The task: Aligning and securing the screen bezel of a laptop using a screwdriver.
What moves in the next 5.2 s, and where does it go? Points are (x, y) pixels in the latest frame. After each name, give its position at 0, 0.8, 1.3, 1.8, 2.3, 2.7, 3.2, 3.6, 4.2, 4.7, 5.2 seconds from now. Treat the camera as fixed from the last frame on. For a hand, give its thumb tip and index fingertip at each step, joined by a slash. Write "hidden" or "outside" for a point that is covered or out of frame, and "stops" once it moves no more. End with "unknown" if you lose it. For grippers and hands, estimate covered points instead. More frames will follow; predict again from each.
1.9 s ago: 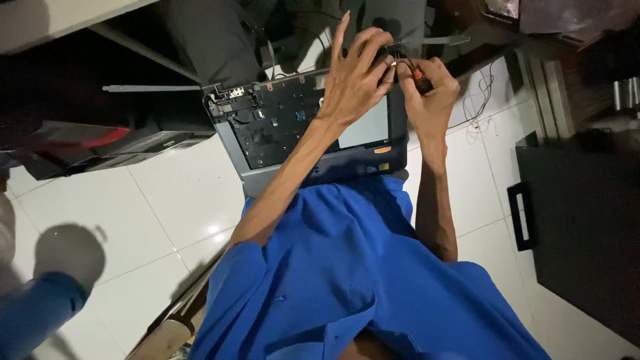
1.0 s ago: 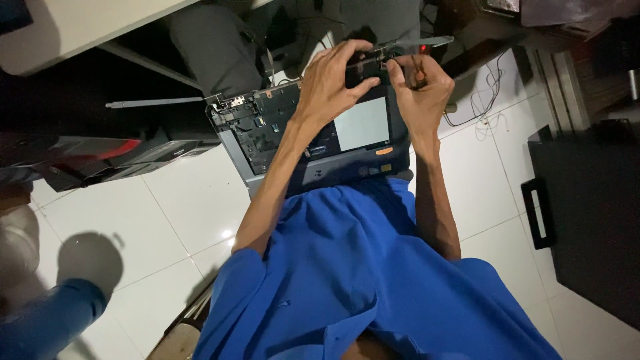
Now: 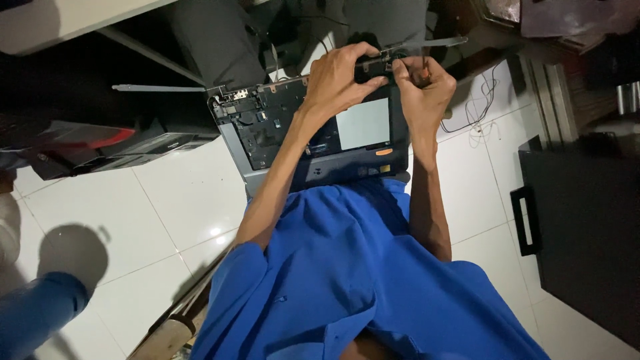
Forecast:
orange and black screwdriver: (423, 70) (422, 75) (441, 90) (446, 103) (437, 100) (426, 93) (414, 90) (416, 85) stops
small silver metal bracket: (389, 66) hidden hidden hidden (404, 78) (397, 72) (390, 66) (391, 65) (392, 66) (396, 65) (398, 65)
left hand: (383, 80)/(376, 56) (382, 80)/(372, 67) (388, 82)/(376, 76) (391, 84)/(374, 73) (388, 83)/(373, 77) (383, 76)/(370, 72) (382, 72)/(371, 64) (381, 72)/(370, 63) (386, 70)/(382, 52) (390, 68)/(387, 60) (393, 66)/(390, 64)
right hand: (400, 62)/(400, 70) (403, 62)/(408, 76) (428, 73)/(432, 74) (425, 83)/(427, 71) (406, 81)/(412, 76) (402, 74)/(407, 71) (398, 70)/(401, 70) (398, 68)/(401, 71) (398, 71)/(401, 73) (405, 77)/(405, 60) (398, 71)/(404, 64)

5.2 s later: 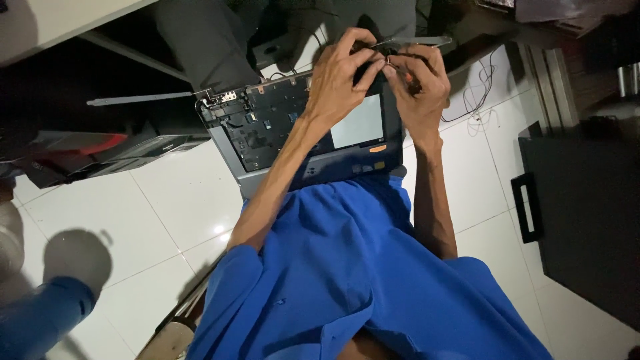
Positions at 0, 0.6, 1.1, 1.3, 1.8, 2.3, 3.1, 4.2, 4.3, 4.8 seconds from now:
orange and black screwdriver: (407, 77) (401, 76) (402, 69) (403, 65) (402, 67) (403, 71) (399, 77) (405, 94) (403, 97) (381, 113)
small silver metal bracket: (386, 60) hidden hidden hidden (381, 56) (382, 57) (378, 57) (377, 71) (374, 75) (344, 101)
left hand: (380, 61)/(378, 58) (376, 64)/(373, 56) (376, 68)/(373, 51) (374, 68)/(372, 54) (375, 68)/(372, 53) (378, 66)/(373, 56) (370, 61)/(375, 50) (372, 73)/(372, 67) (370, 77)/(368, 72) (340, 107)/(342, 99)
right hand: (385, 67)/(391, 59) (387, 60)/(389, 61) (389, 56)/(391, 60) (387, 54)/(391, 62) (388, 54)/(392, 62) (392, 63)/(388, 61) (378, 65)/(383, 61) (383, 74)/(395, 56) (379, 79)/(390, 57) (344, 98)/(346, 88)

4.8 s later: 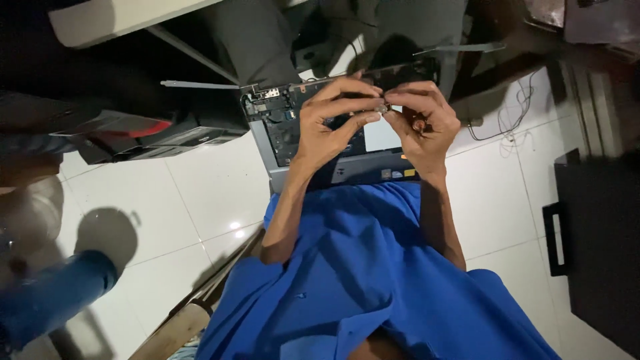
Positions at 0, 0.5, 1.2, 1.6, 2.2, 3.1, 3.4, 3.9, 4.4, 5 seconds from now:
orange and black screwdriver: (420, 122) (409, 129) (404, 115) (404, 115) (405, 113) (402, 113) (401, 112) (400, 113) (378, 118) (343, 131)
small silver metal bracket: (385, 107) (377, 113) (369, 102) (368, 103) (367, 103) (366, 101) (366, 101) (365, 102) (349, 106) (315, 127)
left hand: (380, 112)/(383, 104) (368, 109)/(372, 108) (356, 97)/(361, 90) (357, 98)/(363, 89) (359, 100)/(362, 96) (358, 98)/(359, 100) (359, 98)/(361, 98) (358, 97)/(360, 95) (339, 106)/(339, 107) (315, 134)/(310, 130)
right hand: (385, 104)/(388, 95) (375, 111)/(376, 103) (369, 104)/(366, 100) (369, 103)/(366, 100) (368, 112)/(370, 99) (366, 109)/(370, 99) (366, 108)/(369, 99) (362, 111)/(368, 98) (355, 110)/(355, 94) (322, 126)/(328, 132)

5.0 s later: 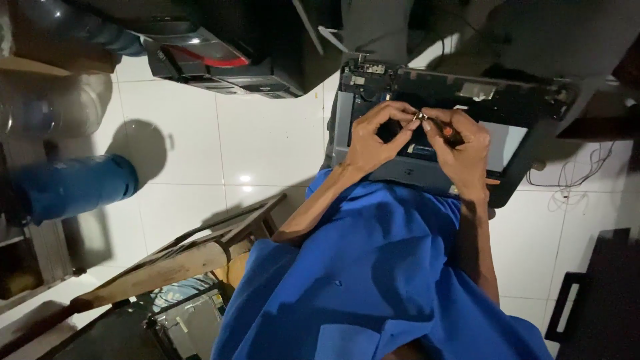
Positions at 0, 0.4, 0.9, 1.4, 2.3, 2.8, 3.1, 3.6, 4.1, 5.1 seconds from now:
orange and black screwdriver: (447, 131) (445, 130) (433, 129) (435, 126) (435, 128) (411, 119) (402, 113) (401, 113) (399, 114) (412, 114)
small silver metal bracket: (419, 116) (418, 115) (405, 112) (348, 68) (351, 70) (371, 97) (379, 101) (373, 104) (356, 82) (327, 65)
left hand: (417, 124)/(414, 118) (412, 122)/(414, 114) (400, 116)/(402, 104) (345, 77)/(343, 63) (345, 74)/(344, 62) (366, 93)/(369, 91) (372, 98)/(379, 98) (372, 107)/(378, 95) (356, 86)/(356, 75) (330, 73)/(321, 59)
right hand: (426, 118)/(430, 127) (428, 116)/(424, 118) (412, 113)/(419, 128) (414, 118)/(411, 107) (414, 120)/(411, 110) (385, 109)/(389, 104) (375, 107)/(379, 101) (375, 106)/(381, 99) (376, 104)/(380, 101) (392, 107)/(392, 95)

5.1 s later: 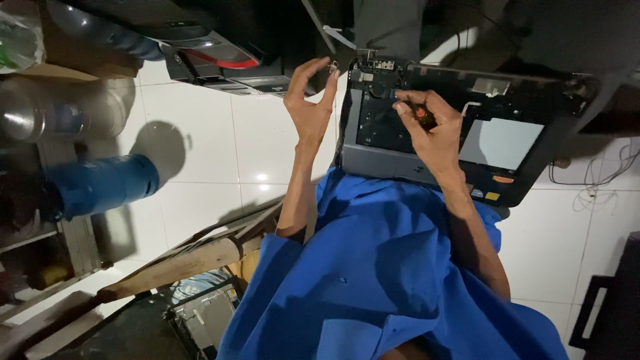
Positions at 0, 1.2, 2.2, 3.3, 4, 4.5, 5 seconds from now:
orange and black screwdriver: (420, 113) (417, 114) (386, 75) (377, 73) stops
small silver metal bracket: (334, 67) (355, 65) (351, 75) (348, 70) (349, 71) (342, 70) (349, 70)
left hand: (337, 74)/(328, 61) (353, 75)/(352, 60) (351, 85)/(348, 77) (356, 75)/(354, 72) (354, 77)/(352, 76) (338, 73)/(342, 67) (348, 76)/(352, 63)
right hand: (400, 107)/(400, 94) (395, 107)/(393, 96) (366, 78)/(368, 70) (371, 73)/(365, 54) stops

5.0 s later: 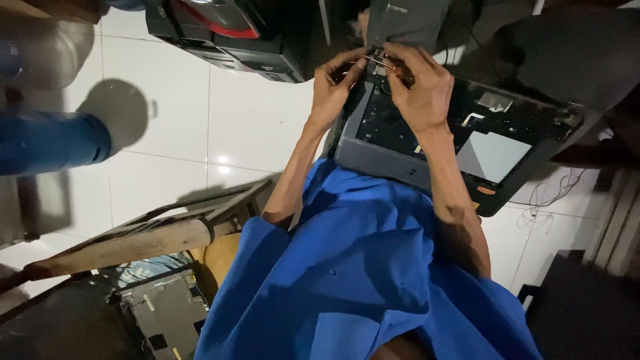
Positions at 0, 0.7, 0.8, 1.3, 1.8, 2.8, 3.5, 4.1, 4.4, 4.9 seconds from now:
left hand: (364, 64)/(370, 52) (371, 66)/(370, 60) (368, 62)/(369, 64) (369, 63)/(368, 66) (371, 61)/(370, 64) (363, 62)/(373, 48) (363, 61)/(366, 60) (363, 59)/(367, 57) stops
right hand: (391, 63)/(388, 47) (386, 62)/(382, 41) (383, 62)/(383, 42) (389, 64)/(386, 51) (384, 57)/(383, 49) (385, 60)/(383, 49) (375, 61)/(379, 51) stops

